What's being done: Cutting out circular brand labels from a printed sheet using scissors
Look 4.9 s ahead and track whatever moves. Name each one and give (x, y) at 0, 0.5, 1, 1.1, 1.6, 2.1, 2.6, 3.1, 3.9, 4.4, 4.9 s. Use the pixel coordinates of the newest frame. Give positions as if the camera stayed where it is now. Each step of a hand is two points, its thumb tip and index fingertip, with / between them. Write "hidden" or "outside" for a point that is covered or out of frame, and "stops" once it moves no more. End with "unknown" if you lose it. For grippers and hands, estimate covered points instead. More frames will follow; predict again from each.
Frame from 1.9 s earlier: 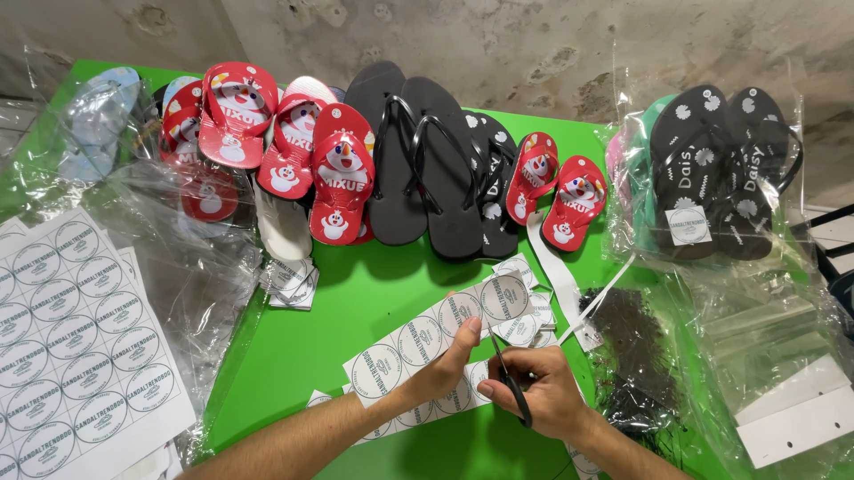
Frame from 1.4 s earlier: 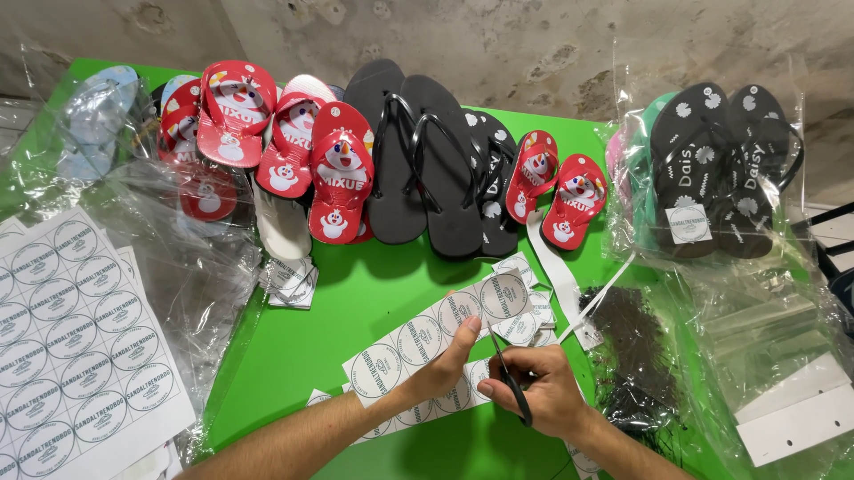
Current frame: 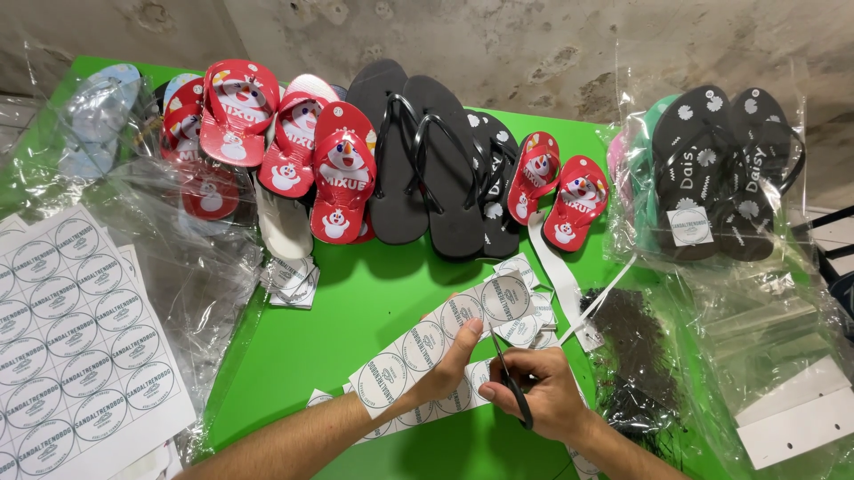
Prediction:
left hand: (482, 328)/(479, 341) (478, 324)/(478, 328) (480, 324)/(478, 333) (480, 324)/(476, 337) (480, 329)/(483, 329) (482, 334)/(478, 349) (483, 328)/(502, 328) (482, 329)/(493, 338) (487, 334)/(482, 354) (485, 341)/(478, 352) (484, 341)/(485, 344)

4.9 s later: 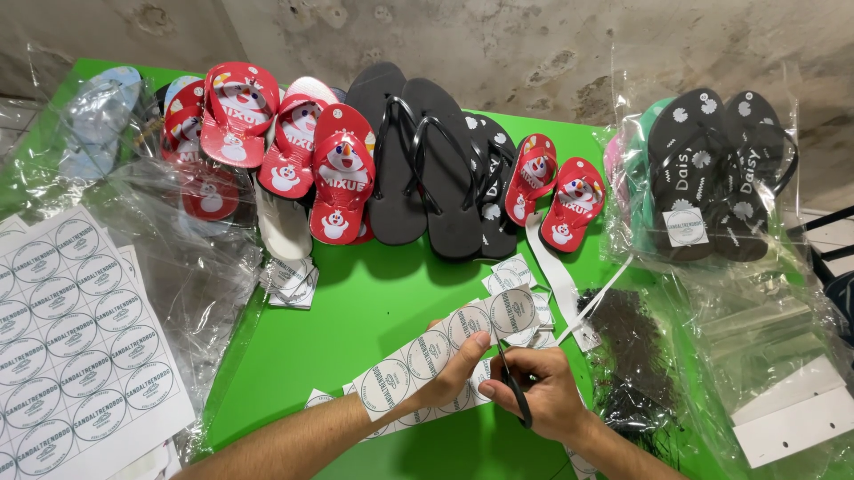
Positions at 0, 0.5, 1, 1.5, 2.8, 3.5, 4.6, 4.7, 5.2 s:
left hand: (484, 341)/(484, 344) (489, 344)/(474, 360) (490, 346)/(466, 363) (493, 351)/(469, 366) (493, 350)/(486, 365) (493, 349)/(482, 368) (491, 352)/(504, 355) (493, 354)/(507, 339) (492, 352)/(511, 345)

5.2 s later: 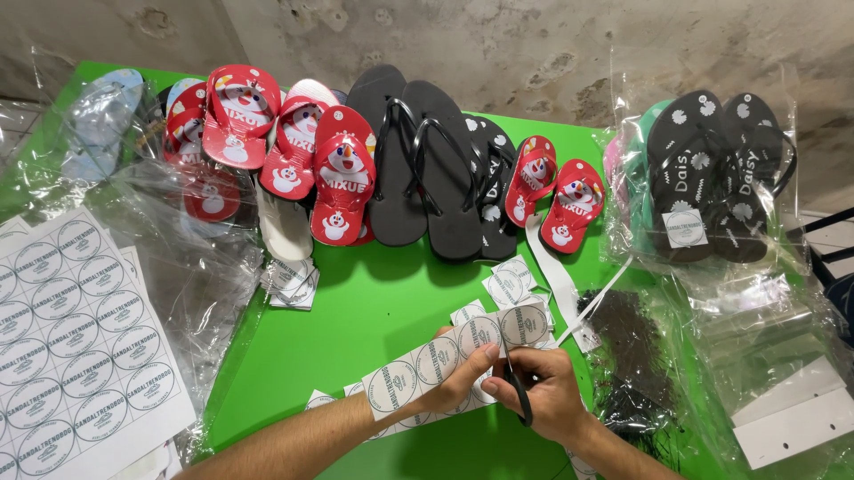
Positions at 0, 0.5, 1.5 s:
left hand: (493, 353)/(512, 346) (494, 356)/(512, 341) (496, 360)/(508, 364)

